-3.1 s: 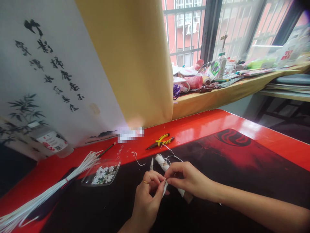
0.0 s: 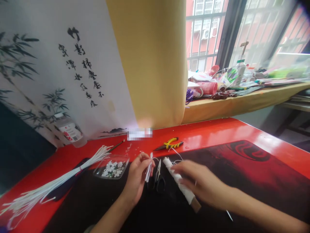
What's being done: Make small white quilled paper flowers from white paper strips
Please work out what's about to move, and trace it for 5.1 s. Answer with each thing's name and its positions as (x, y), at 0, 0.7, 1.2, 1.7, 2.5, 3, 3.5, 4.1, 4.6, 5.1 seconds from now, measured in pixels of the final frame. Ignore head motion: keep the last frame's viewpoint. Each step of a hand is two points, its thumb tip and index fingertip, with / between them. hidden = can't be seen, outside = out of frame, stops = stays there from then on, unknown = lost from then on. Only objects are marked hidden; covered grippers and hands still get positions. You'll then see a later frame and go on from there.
small bundle of white paper strips: (149, 168) (151, 159) (153, 161) (152, 163) (150, 161) (149, 161) (147, 159) (145, 158) (149, 161) (149, 160)
black-handled scissors: (157, 178) (161, 173) (163, 171) (162, 173) (160, 178) (169, 161) (169, 156) stops
left hand: (151, 160)/(149, 160) (153, 159)/(148, 152) (154, 162)/(153, 153) (153, 159)/(153, 156) (147, 156)/(147, 156) (147, 154)/(149, 156) (151, 157)/(152, 151) (148, 156)/(151, 153) (151, 159)/(154, 162) (151, 160)/(155, 161)
right hand: (182, 178)/(174, 171) (157, 184)/(163, 174) (164, 183)/(167, 176) (161, 181)/(161, 165) (175, 181)/(169, 180) (182, 161)/(172, 157) (174, 165)/(167, 151) (178, 158)/(168, 146) stops

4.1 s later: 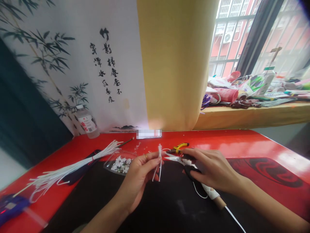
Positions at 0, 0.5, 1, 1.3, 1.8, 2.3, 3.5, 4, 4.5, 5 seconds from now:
black-handled scissors: (185, 163) (184, 163) (184, 164) (184, 164) (184, 168) (188, 168) (188, 175) (186, 173) (185, 173) (188, 167)
left hand: (162, 159)/(165, 156) (165, 163)/(168, 166) (165, 163)/(168, 166) (165, 164)/(167, 164) (167, 162)/(167, 158) (165, 161)/(162, 161) stops
right hand: (192, 166)/(182, 152) (191, 166)/(182, 151) (191, 167)/(181, 153) (191, 168)/(182, 156) (189, 172)/(181, 156) (185, 177)/(182, 165) (189, 173)/(179, 178) (186, 171)/(175, 175) (188, 170)/(176, 177) (188, 163)/(179, 169)

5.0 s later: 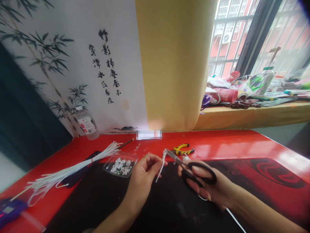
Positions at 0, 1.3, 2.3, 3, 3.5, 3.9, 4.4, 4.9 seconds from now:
small bundle of white paper strips: (162, 162) (176, 187) (177, 182) (174, 183) (175, 175) (174, 176) (175, 179) (174, 176)
black-handled scissors: (188, 169) hidden (185, 197) stops
left hand: (164, 160)/(162, 163) (176, 172)/(176, 172) (178, 177)/(173, 168) (180, 184)/(176, 185) (179, 178)/(174, 170) (177, 177)/(175, 171) (177, 176)/(176, 177) (177, 175)/(178, 172)
right hand: (188, 164)/(179, 171) (177, 191)/(179, 197) (177, 186)/(179, 200) (175, 188)/(177, 197) (186, 177)/(181, 176) (182, 179)/(182, 187) (178, 181)/(179, 189) (176, 178)/(174, 187)

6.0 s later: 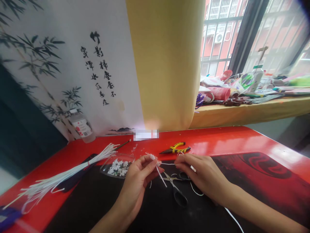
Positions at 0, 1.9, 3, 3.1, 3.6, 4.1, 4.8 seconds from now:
orange bowl of craft supplies: hidden (170, 101) (171, 108) (171, 109) (199, 142) (226, 173) (235, 177)
yellow tweezers: hidden hidden (160, 111) (162, 112) (196, 156) (234, 193) (183, 105)
yellow and white calligraphy curtain: (134, 69) (129, 15) (104, 33) (102, 33) (119, 48) (143, 60) (143, 60)
left hand: (157, 159)/(155, 159) (169, 113)/(168, 109) (143, 116)/(142, 112) (142, 115)/(141, 111) (155, 116)/(153, 116) (219, 192)/(214, 188) (178, 110)/(173, 107)

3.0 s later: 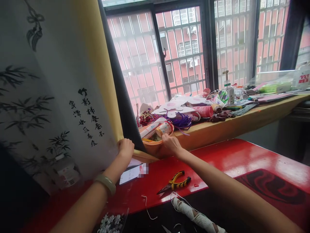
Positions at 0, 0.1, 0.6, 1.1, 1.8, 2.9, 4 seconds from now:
orange bowl of craft supplies: (159, 137) (160, 138) (191, 178) (229, 220) (242, 224) (240, 215) (218, 158)
yellow tweezers: (150, 140) (152, 142) (192, 200) outside (169, 134) (217, 183) (159, 171)
yellow and white calligraphy curtain: (87, 91) (85, 91) (98, 104) (120, 108) stops
left hand: (133, 150)/(132, 146) (133, 150)/(132, 145) (144, 150)/(143, 149) outside (165, 142)/(160, 138) (205, 188)/(205, 188) (163, 176)/(162, 172)

